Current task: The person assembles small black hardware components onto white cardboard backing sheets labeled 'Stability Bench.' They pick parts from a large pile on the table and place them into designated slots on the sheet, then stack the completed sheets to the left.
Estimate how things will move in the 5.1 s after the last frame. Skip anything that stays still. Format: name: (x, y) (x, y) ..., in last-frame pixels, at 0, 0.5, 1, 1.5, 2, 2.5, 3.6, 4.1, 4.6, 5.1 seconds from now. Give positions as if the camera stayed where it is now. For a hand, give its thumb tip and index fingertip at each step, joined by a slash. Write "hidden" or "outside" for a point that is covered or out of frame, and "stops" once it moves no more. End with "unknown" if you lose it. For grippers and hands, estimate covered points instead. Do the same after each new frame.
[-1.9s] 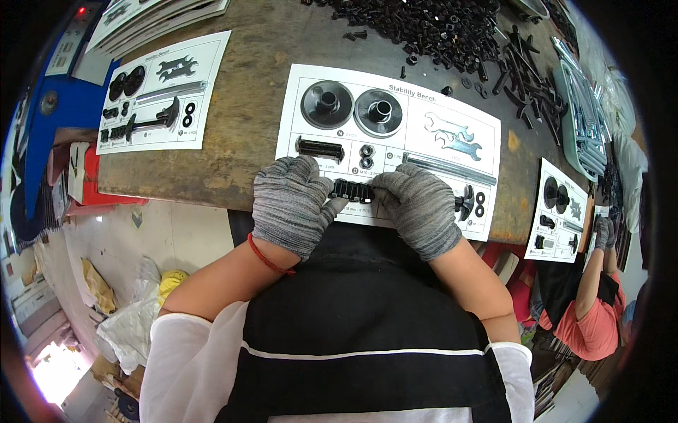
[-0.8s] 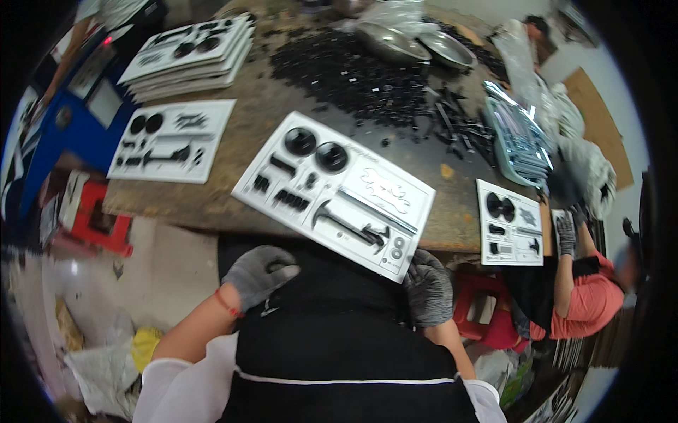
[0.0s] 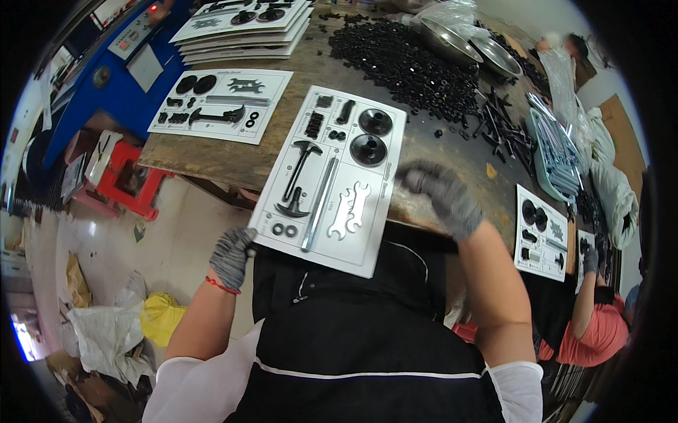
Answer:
white cardboard hardware sheet: (331, 178) (318, 178) (299, 160) (222, 103) (229, 93) stops
white cardboard hardware sheet: (542, 235) (542, 235) (542, 235) (542, 235) (542, 235) (542, 235) (483, 223) (409, 191) stops
row of short black bolts: (315, 125) (325, 122) (321, 109) (252, 75) (248, 72) stops
left hand: (253, 228)/(257, 234) (231, 207)/(246, 203) (199, 179)/(217, 174) (155, 87)/(165, 92) (147, 97)/(155, 102) (363, 110)/(363, 81) (433, 220)/(436, 201) (328, 178)/(327, 171) (314, 161)/(316, 147) (319, 161)/(317, 148)
right hand: (408, 180)/(402, 172) (385, 116)/(383, 112) (401, 126)/(394, 119) (301, 112)/(301, 109) (273, 120)/(276, 126) (491, 168)/(491, 165) (533, 271)/(524, 281) (488, 237)/(485, 252) (418, 128)/(423, 126) (422, 106)/(426, 102)

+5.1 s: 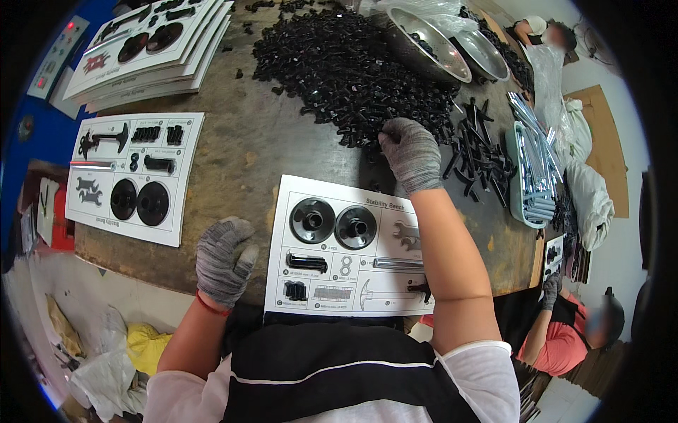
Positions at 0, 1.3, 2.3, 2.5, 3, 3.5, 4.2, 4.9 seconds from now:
pair of black nuts: (383, 137) (349, 267) stops
long black T-handle bolt: hidden hidden (482, 178) (410, 261) (389, 289) stops
left hand: (254, 249)/(249, 232) (250, 241)/(248, 227) (244, 231)/(243, 218) (335, 282)/(344, 250) (381, 296)/(376, 287) (245, 241)/(236, 225) (247, 244)/(247, 236) (231, 237)/(229, 231)
right hand: (382, 139)/(387, 129) (346, 279)/(347, 260) (487, 195)/(480, 192) (440, 276)/(434, 267) (422, 288)/(418, 277) (469, 131)/(473, 115) (426, 62)/(421, 51) (412, 48)/(404, 38)

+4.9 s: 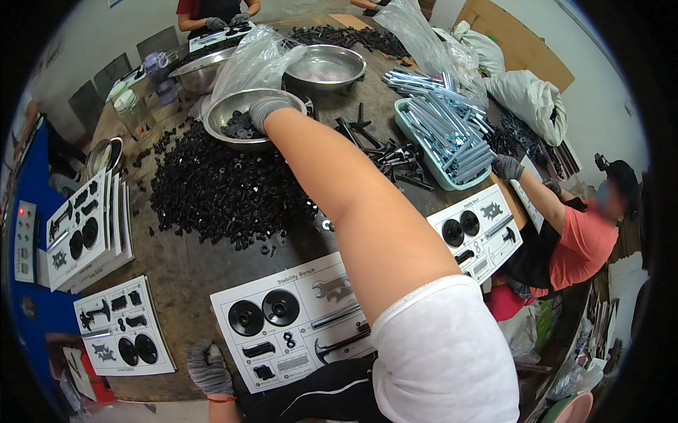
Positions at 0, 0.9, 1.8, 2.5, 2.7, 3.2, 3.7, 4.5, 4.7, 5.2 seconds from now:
left hand: (212, 348)/(209, 345) (217, 347)/(215, 345) (209, 345)/(206, 342) (344, 328)/(334, 313) (305, 318)/(304, 305) (269, 309)/(260, 302) (203, 293)/(187, 282) (237, 243)/(233, 232) (239, 235)/(237, 223) (234, 244)/(230, 238)
right hand: (264, 114)/(256, 108) (270, 134)/(267, 126) (391, 301)/(391, 293) (419, 306)/(418, 298) (506, 228)/(508, 224) (513, 223)/(512, 220) (477, 203)/(475, 194) (283, 227)/(277, 223) (300, 219)/(292, 214) (339, 227)/(339, 223)

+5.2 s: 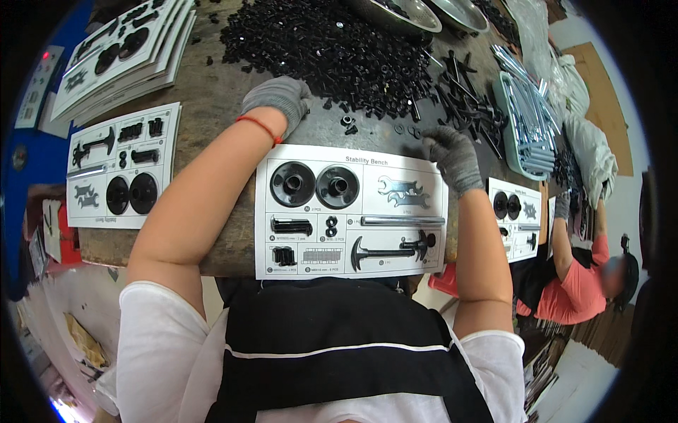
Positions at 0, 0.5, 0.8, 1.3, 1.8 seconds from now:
left hand: (306, 104)/(300, 99) (255, 209)/(255, 201) (316, 249)/(312, 240) (319, 262)/(316, 234) (316, 263)/(313, 241)
right hand: (420, 139)/(419, 136) (358, 136)/(359, 134) (345, 252)/(340, 241) (341, 253)/(340, 243) (331, 255)/(333, 245)

